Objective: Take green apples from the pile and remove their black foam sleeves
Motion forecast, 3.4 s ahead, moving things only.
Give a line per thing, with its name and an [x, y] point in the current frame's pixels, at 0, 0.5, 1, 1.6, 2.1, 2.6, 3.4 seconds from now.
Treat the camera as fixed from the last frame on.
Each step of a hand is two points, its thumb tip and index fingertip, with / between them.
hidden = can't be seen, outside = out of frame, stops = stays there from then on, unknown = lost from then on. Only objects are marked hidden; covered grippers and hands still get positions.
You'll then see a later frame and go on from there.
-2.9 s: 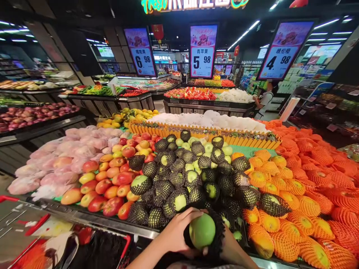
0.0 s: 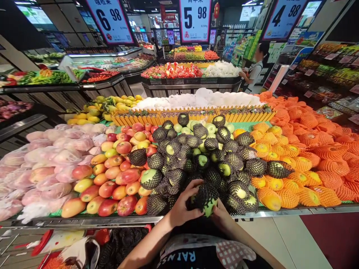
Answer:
green apple: [206, 200] [201, 193] [208, 191] [177, 145] hidden hidden hidden
black foam net sleeve: [204, 197] [199, 190] [204, 189] [175, 145] hidden hidden hidden
left hand: [202, 211]/[203, 195] [190, 192]/[187, 189] [196, 200]/[195, 176] [185, 154]/[171, 135] [177, 140]/[182, 130] [192, 142]/[192, 130] [190, 140]/[194, 130]
right hand: [213, 206]/[205, 194] [208, 204]/[206, 180] [218, 190]/[207, 182] [221, 194]/[203, 175] [259, 211]/[241, 189] [264, 224]/[246, 201] [257, 219]/[238, 200]

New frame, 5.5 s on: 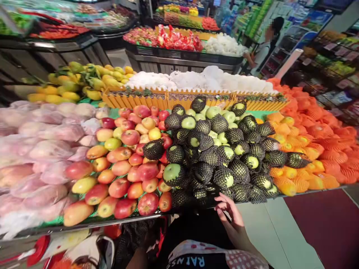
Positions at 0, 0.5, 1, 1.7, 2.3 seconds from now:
black foam net sleeve: hidden hidden hidden [261, 205] [278, 210]
right hand: [220, 209]/[219, 196] [210, 216]/[209, 201] [208, 229]/[202, 226] [265, 217]/[268, 217] [295, 222]/[280, 204]

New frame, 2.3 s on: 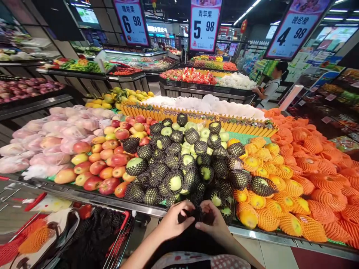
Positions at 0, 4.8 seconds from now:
left hand: [192, 221]/[194, 211] [178, 122]/[176, 121]

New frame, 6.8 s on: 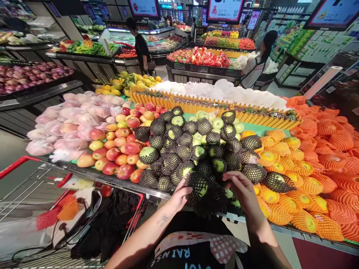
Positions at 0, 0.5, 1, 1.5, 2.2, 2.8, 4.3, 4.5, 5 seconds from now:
green apple: [196, 189] [194, 191] [179, 180] [188, 189] [215, 194] [195, 167] hidden hidden hidden
black foam net sleeve: [208, 196] [198, 191] [181, 180] [188, 189] [212, 193] [195, 167] hidden hidden hidden
left hand: [192, 189]/[195, 174] [182, 183]/[193, 175] [170, 175]/[179, 168] [187, 187]/[190, 181] [199, 180]/[201, 180] [191, 178]/[195, 153] [190, 123]/[196, 118] [190, 123]/[196, 116] [193, 104]/[187, 92]
right hand: [232, 178]/[226, 176] [211, 178]/[210, 178] [193, 181]/[194, 174] [185, 194]/[198, 178] [216, 202]/[219, 181] [192, 188]/[204, 161] [194, 174]/[191, 163] [195, 172]/[192, 162] [191, 182]/[195, 161]

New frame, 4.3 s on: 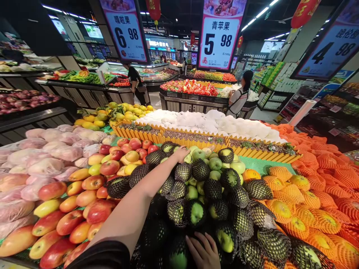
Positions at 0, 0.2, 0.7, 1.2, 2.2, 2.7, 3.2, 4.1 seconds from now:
green apple: hidden hidden [182, 141] outside outside outside outside outside
left hand: [182, 162]/[190, 155] [183, 163]/[189, 154] [186, 152]/[178, 137] outside outside unknown
right hand: [190, 256]/[186, 239] [192, 251]/[187, 238] outside/[191, 238] outside outside outside outside outside

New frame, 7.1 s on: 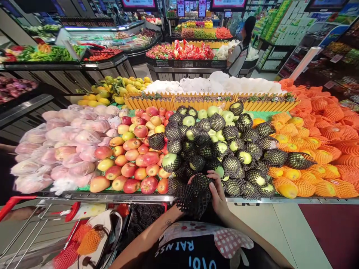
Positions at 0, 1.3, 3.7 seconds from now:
green apple: [200, 190] [239, 188] [200, 151]
black foam net sleeve: [195, 197] [239, 189] [200, 151]
right hand: [211, 182]/[208, 179] [258, 194]/[237, 179] [244, 184]/[242, 172]

